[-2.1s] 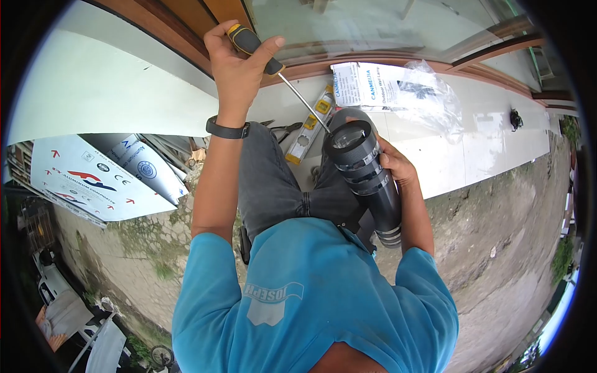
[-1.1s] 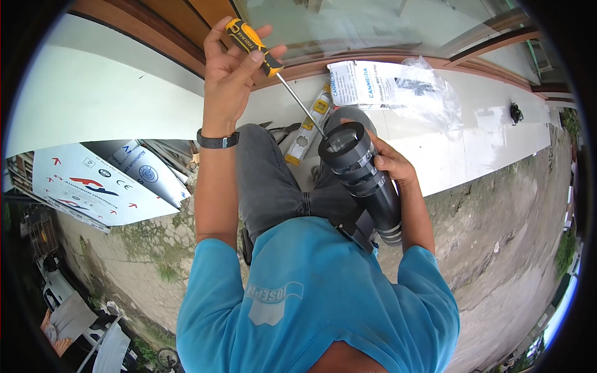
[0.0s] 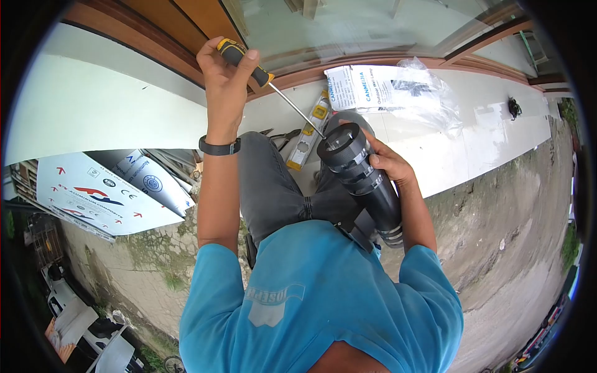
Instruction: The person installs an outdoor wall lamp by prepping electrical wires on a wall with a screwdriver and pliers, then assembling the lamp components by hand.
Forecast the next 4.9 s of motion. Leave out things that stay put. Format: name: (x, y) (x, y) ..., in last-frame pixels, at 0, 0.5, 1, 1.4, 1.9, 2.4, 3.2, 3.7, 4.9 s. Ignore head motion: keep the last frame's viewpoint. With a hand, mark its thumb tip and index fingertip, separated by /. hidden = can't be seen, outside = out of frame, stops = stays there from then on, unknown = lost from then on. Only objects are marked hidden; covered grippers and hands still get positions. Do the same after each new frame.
yellow and black screwdriver: (263, 78) (277, 67) (281, 62) (279, 67) (278, 66) (267, 71) (277, 68) (272, 71) (270, 70)
black wall lamp body: (373, 193) (384, 203) (378, 201) (382, 201) (376, 194) (378, 196) (380, 197) (377, 191) (374, 192)
black striped lamp end cap: (347, 154) (361, 159) (355, 158) (358, 157) (352, 153) (352, 154) (352, 152) (354, 150) (347, 153)
left hand: (248, 55)/(225, 39) (261, 43)/(251, 26) (272, 42)/(259, 27) (265, 51)/(246, 28) (266, 48)/(246, 30) (260, 49)/(240, 34) (269, 48)/(244, 31) (266, 47)/(245, 35) (258, 42)/(243, 33)
right hand: (372, 162)/(345, 126) (379, 165)/(358, 126) (370, 164)/(354, 124) (375, 161)/(354, 124) (367, 155)/(351, 122) (368, 157)/(351, 123) (366, 159)/(354, 122) (373, 160)/(355, 121) (367, 164)/(349, 124)

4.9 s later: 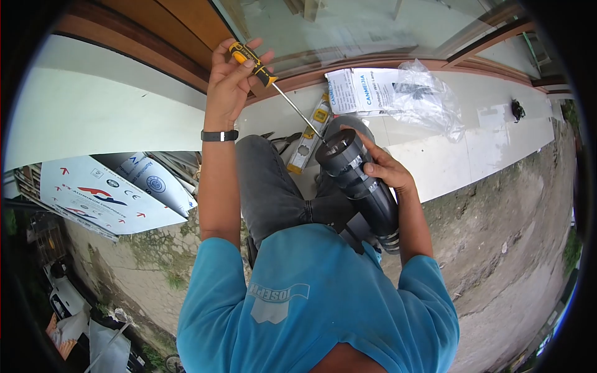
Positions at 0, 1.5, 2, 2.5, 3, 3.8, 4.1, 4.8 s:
yellow and black screwdriver: (267, 78) (264, 77) (265, 77) (260, 80) (265, 75) (330, 118) (319, 124) (299, 116)
black striped lamp end cap: (345, 160) (345, 160) (346, 160) (346, 162) (344, 162) (346, 158) (345, 160) (329, 136)
left hand: (253, 51)/(239, 40) (247, 54)/(236, 39) (284, 89)/(280, 71) (287, 97)/(293, 85) (295, 97)/(301, 93) (337, 166)/(334, 130) (335, 160)/(329, 138) (327, 150)/(315, 126)
right hand: (364, 172)/(348, 130) (364, 174)/(348, 131) (367, 174)/(346, 130) (365, 178)/(346, 131) (364, 179)/(345, 131) (362, 173)/(349, 130) (361, 181)/(350, 140) (351, 150)/(347, 136)

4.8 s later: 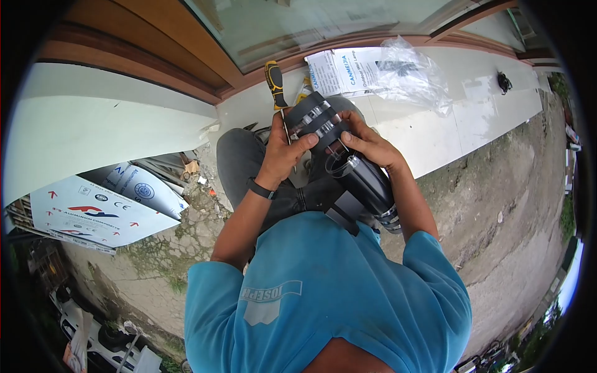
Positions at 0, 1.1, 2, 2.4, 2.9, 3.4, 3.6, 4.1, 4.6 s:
yellow and black screwdriver: (281, 104) (240, 88) (238, 108) (246, 105) (247, 103) (337, 113) (332, 124) (284, 120) (222, 112)
black wall lamp body: (368, 186) (363, 186) (365, 186) (366, 185) (373, 180) (382, 179) (395, 179) (383, 184) (385, 134)
black striped lamp end cap: (315, 122) (259, 88) (258, 96) (260, 89) stops
left hand: (314, 137)/(299, 113) (281, 97)/(250, 92) (268, 88)/(246, 108) (264, 81)/(258, 106) (274, 102)/(265, 112) (338, 135)/(339, 131) (333, 147)/(343, 146) (284, 147)/(302, 137) (266, 135)/(263, 104)
right hand: (340, 135)/(334, 120) (335, 138)/(326, 115) (337, 138)/(327, 117) (338, 136)/(327, 116) (360, 173)/(343, 114) (372, 167)/(366, 115) (410, 185)/(385, 105) (383, 223)/(394, 116) (409, 120)/(390, 96)

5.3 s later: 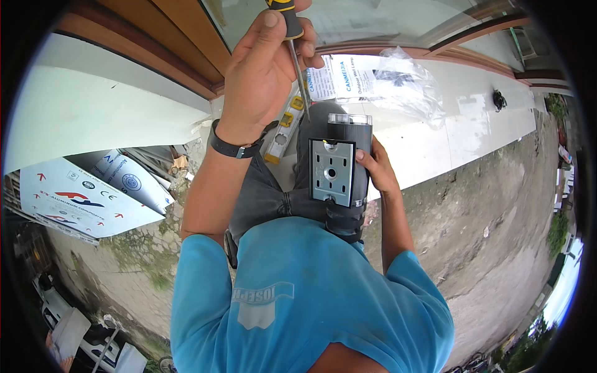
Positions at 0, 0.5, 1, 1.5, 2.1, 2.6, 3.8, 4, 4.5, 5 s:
yellow and black screwdriver: (290, 30) (277, 33) (223, 94) (231, 159) (279, 185) (274, 171) (280, 195) (282, 199) (282, 198) (272, 184)
black wall lamp body: (346, 173) (340, 175) (366, 136) (372, 108) (373, 111) (374, 113) (373, 108) (374, 108) (374, 112) (376, 112)
left hand: (270, 19)/(301, 5) (249, 29)/(276, 14) (247, 104)/(238, 85) (237, 215)/(234, 155) (279, 196)/(280, 174) (258, 185)/(278, 172) (282, 196)/(283, 194) (281, 198)/(285, 197) (287, 204)/(285, 201) (278, 193)/(271, 185)
right hand: (353, 153)/(356, 127) (339, 163)/(354, 113) (394, 119)/(373, 110) (401, 99)/(381, 90) (402, 102)/(388, 96) (399, 100)/(390, 101) (404, 98)/(394, 99) (404, 99)/(395, 100) (406, 104)/(397, 100) (408, 107)/(400, 102)

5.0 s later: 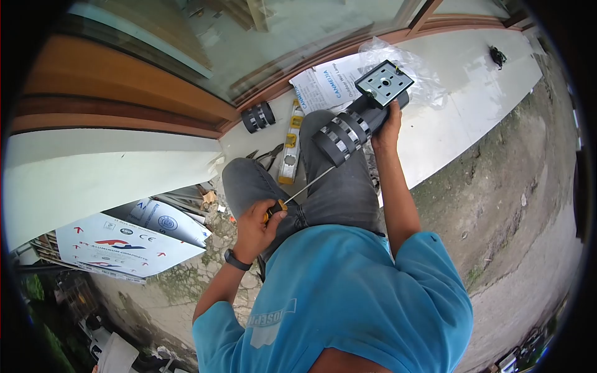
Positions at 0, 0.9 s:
yellow and black screwdriver: (279, 207) (289, 221)
left hand: (285, 215)/(279, 208) (298, 231)/(294, 224)
right hand: (394, 98)/(388, 94) (389, 96)/(377, 88)

